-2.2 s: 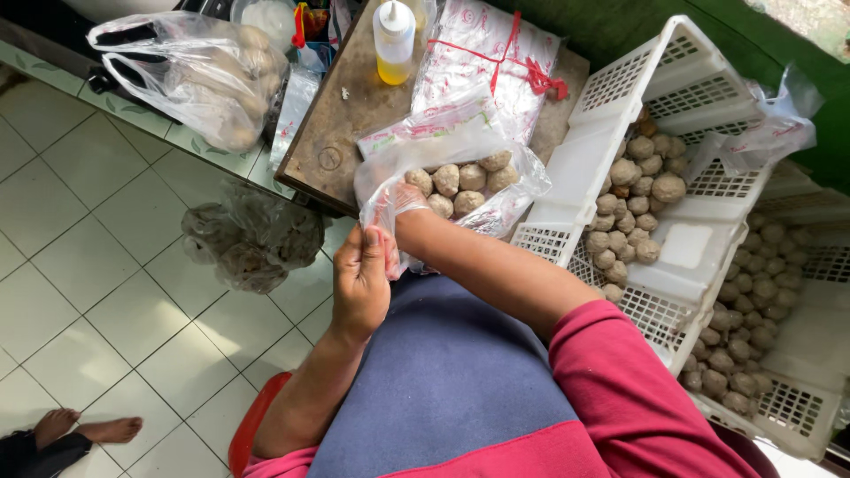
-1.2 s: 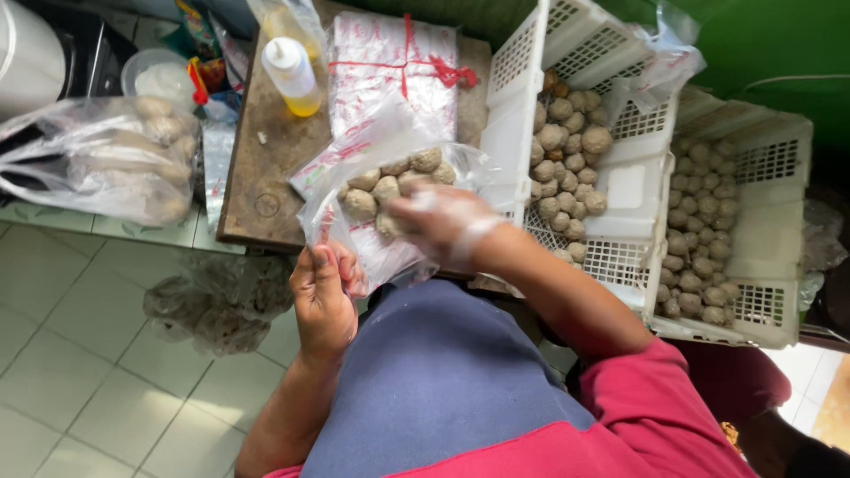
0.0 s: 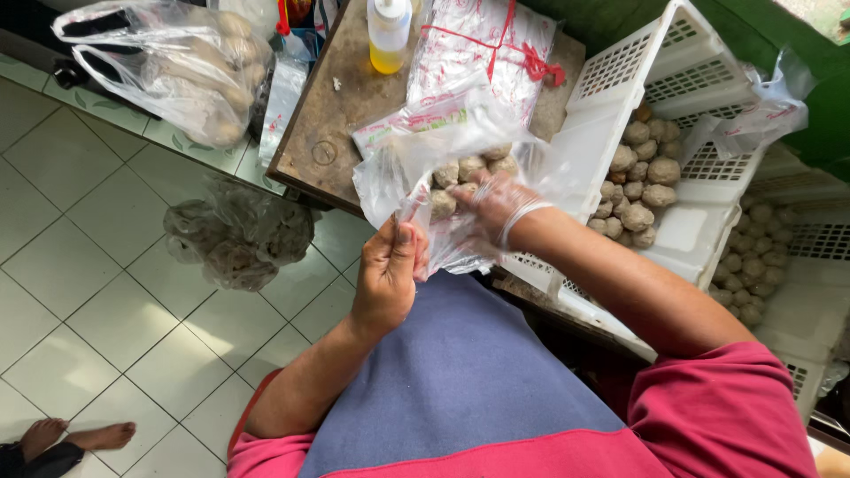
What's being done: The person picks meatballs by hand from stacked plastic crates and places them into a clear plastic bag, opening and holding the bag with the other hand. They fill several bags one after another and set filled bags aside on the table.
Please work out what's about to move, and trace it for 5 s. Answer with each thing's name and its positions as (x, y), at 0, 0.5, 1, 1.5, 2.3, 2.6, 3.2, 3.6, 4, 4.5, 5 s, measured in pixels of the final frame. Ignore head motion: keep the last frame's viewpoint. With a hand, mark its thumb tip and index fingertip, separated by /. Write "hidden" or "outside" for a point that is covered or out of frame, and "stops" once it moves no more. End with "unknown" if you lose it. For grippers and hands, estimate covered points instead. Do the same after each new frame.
clear plastic bag of meatballs: (449, 189) (450, 182) (447, 183) (460, 179) (458, 170) (319, 309) (194, 349) (158, 290) (157, 271) stops
left hand: (407, 232)/(427, 239) (405, 225)/(419, 246) (399, 227)/(414, 248) (401, 217)/(422, 216) (395, 206)/(370, 155) (250, 404)/(232, 391) (71, 409)/(60, 400) (53, 285)/(67, 288) (63, 256)/(80, 275) (256, 320)/(253, 314) (371, 288)/(365, 269)
right hand: (474, 218)/(455, 184) (469, 222)/(443, 187) (469, 215)/(441, 184) (516, 220)/(525, 190) (524, 195)/(518, 144) (509, 225)/(490, 200) (449, 256)/(441, 251) (363, 296)/(367, 302) (344, 307)/(352, 305) (392, 326)/(395, 313) (488, 318)/(493, 302)

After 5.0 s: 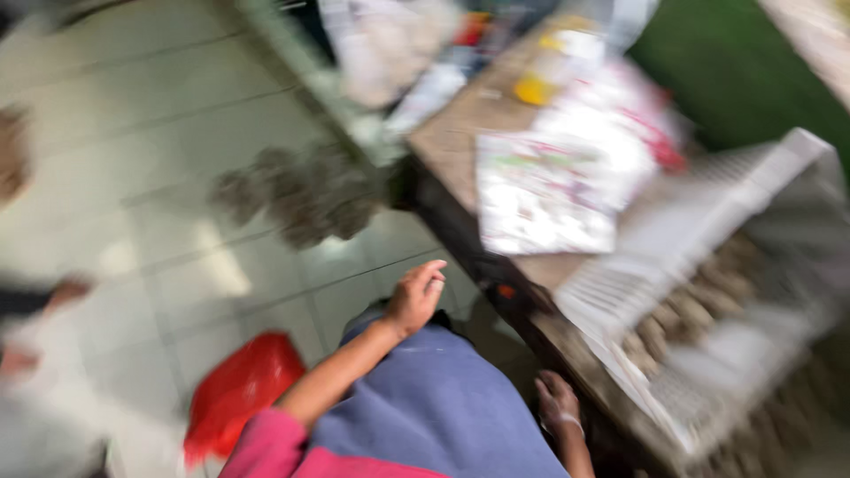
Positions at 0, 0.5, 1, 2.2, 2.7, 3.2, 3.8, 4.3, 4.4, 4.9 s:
white plastic crate of mixed-size meatballs: (704, 299) (781, 364) (759, 319) (758, 327) (761, 329) (767, 318) (767, 319) (777, 328) (793, 338) (825, 333)
large grey meatball: (752, 313) (752, 313) (752, 313) (712, 219) (689, 234) stops
left hand: (440, 280)/(443, 261) (626, 315)/(636, 274) (637, 273)/(647, 232) (636, 271)/(647, 232) (642, 273)/(654, 234) (637, 269)/(648, 231) (662, 273)/(664, 243) (692, 303)/(681, 289) (697, 312)/(690, 298) (652, 328)/(650, 319)
right hand: (527, 362)/(536, 351) (582, 458)/(585, 452) (685, 326)/(706, 277) (663, 241)/(682, 225) (653, 284)/(669, 263) (631, 288)/(641, 258) (645, 283)/(656, 255) (653, 364)/(667, 351) (666, 365)/(684, 352) outside

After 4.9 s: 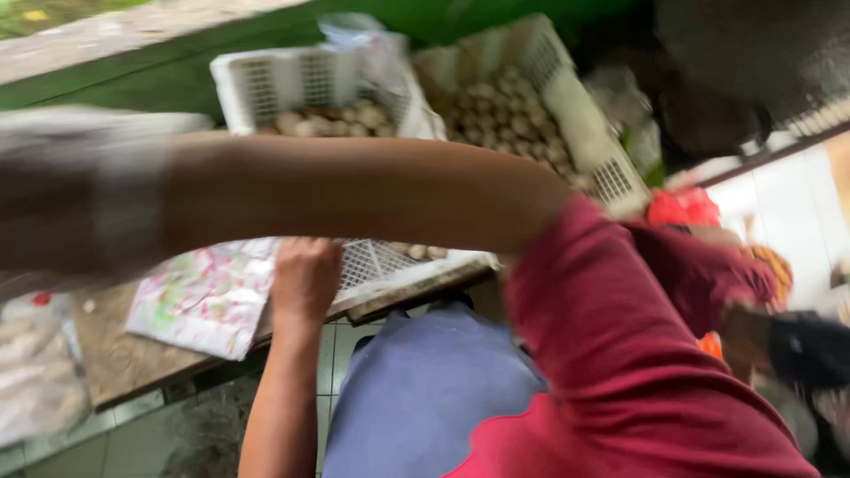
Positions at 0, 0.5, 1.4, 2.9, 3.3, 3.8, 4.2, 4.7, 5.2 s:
white plastic crate of mixed-size meatballs: (345, 139) (339, 121) (350, 170) (345, 161) (343, 163) (340, 161) (344, 168) stops
right hand: (115, 215)/(55, 196) (51, 181)/(4, 165) (439, 248)/(432, 234) (422, 236)/(419, 217) (323, 210)/(309, 188) (266, 136)/(266, 120) (351, 184)/(341, 165) (360, 216)/(346, 206) (343, 181)/(350, 161)

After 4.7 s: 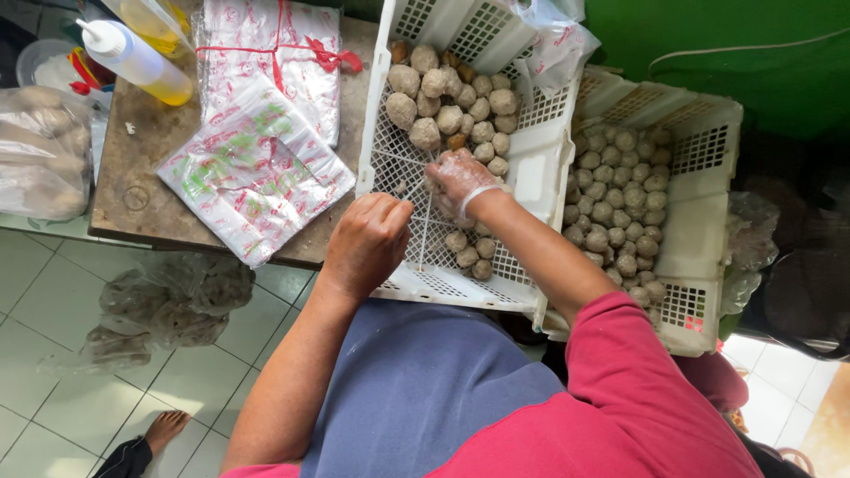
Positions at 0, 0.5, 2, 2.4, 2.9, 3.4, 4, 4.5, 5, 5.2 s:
empty plastic bag with red print: hidden hidden hidden hidden (247, 168) (247, 168) (244, 166) (250, 166) (284, 179) (285, 192)
left hand: (402, 226)/(404, 216) (402, 224)/(407, 211) (412, 220)/(409, 213) (341, 193)/(336, 178) (290, 224)/(284, 215) (291, 220)/(291, 214) (293, 206)/(288, 200) (283, 178)/(276, 184) (314, 195)/(301, 190) (269, 204)/(276, 209)
right hand: (436, 194)/(429, 176) (441, 150)/(458, 132) (468, 159)/(472, 141) (491, 264)/(502, 250) (495, 265)/(498, 254) (487, 262)/(490, 245) (494, 262)/(500, 247) (498, 258)/(504, 246) (503, 266)/(509, 258) (505, 271)/(512, 263)

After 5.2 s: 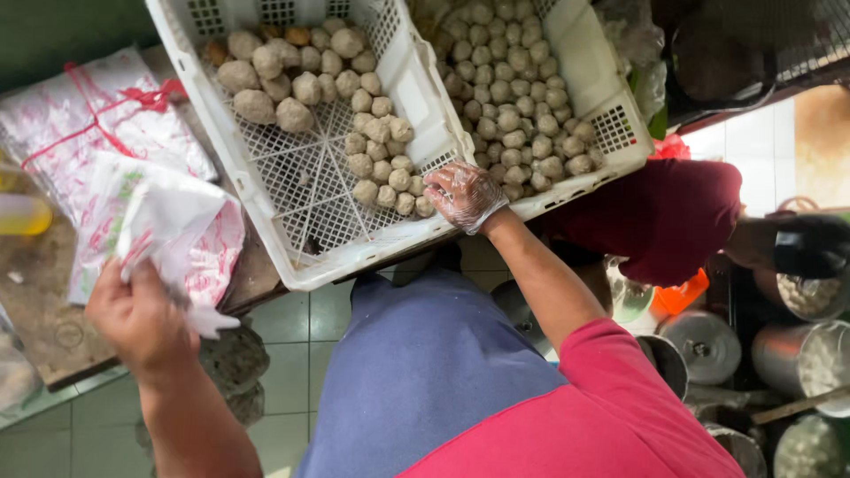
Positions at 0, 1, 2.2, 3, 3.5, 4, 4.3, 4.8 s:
empty plastic bag with red print: (173, 239) (182, 250) (284, 272) (406, 343) (202, 390) (222, 284) (219, 286) (223, 291)
white plastic crate of mixed-size meatballs: (325, 133) (335, 130) (325, 126) (325, 126) (325, 126) (326, 116) (331, 114) (326, 123)
left hand: (160, 257)/(173, 258) (273, 231)/(252, 219) (409, 253)/(387, 229) (371, 353)/(358, 334) (187, 330)/(174, 333) (242, 228)/(234, 224) (239, 230)/(227, 220) (238, 230)/(230, 232)
right hand: (427, 190)/(429, 180) (485, 76)/(503, 27) (405, 230)/(380, 209) (463, 256)/(442, 225) (505, 120)/(504, 72) (462, 138)/(458, 116) (404, 65)/(398, 43) (485, 130)/(460, 114)

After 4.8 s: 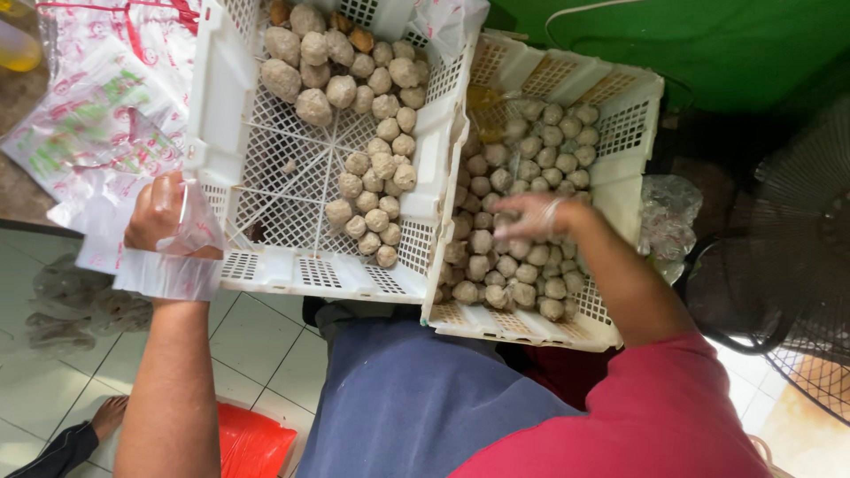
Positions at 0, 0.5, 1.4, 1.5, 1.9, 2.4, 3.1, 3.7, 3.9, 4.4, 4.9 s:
empty plastic bag with red print: (139, 236) (152, 234) (150, 233) (152, 231) (156, 232) (153, 220) (179, 217) (181, 230) (179, 227) (166, 239) (158, 237)
white plastic crate of mixed-size meatballs: (329, 146) (332, 141) (326, 139) (324, 136) (325, 136) (316, 134) (334, 126) (332, 126) (326, 123) stops
left hand: (192, 189)/(186, 185) (189, 182)/(186, 180) (194, 188)/(187, 177) (193, 187)/(188, 177) (197, 190)/(189, 172) (203, 168)/(200, 165) (246, 162)/(231, 138) (236, 181)/(221, 144) (231, 180)/(213, 145) (214, 189)/(196, 156) (214, 199)/(195, 160)
right hand: (497, 227)/(487, 196) (510, 120)/(532, 96) (501, 122)/(499, 121) (494, 117)/(492, 115) (465, 66)/(463, 54) (454, 128)/(465, 87) (499, 258)/(520, 238) (493, 243)/(513, 227) (388, 205)/(392, 178) (289, 145)/(312, 113) (258, 90)/(292, 54)

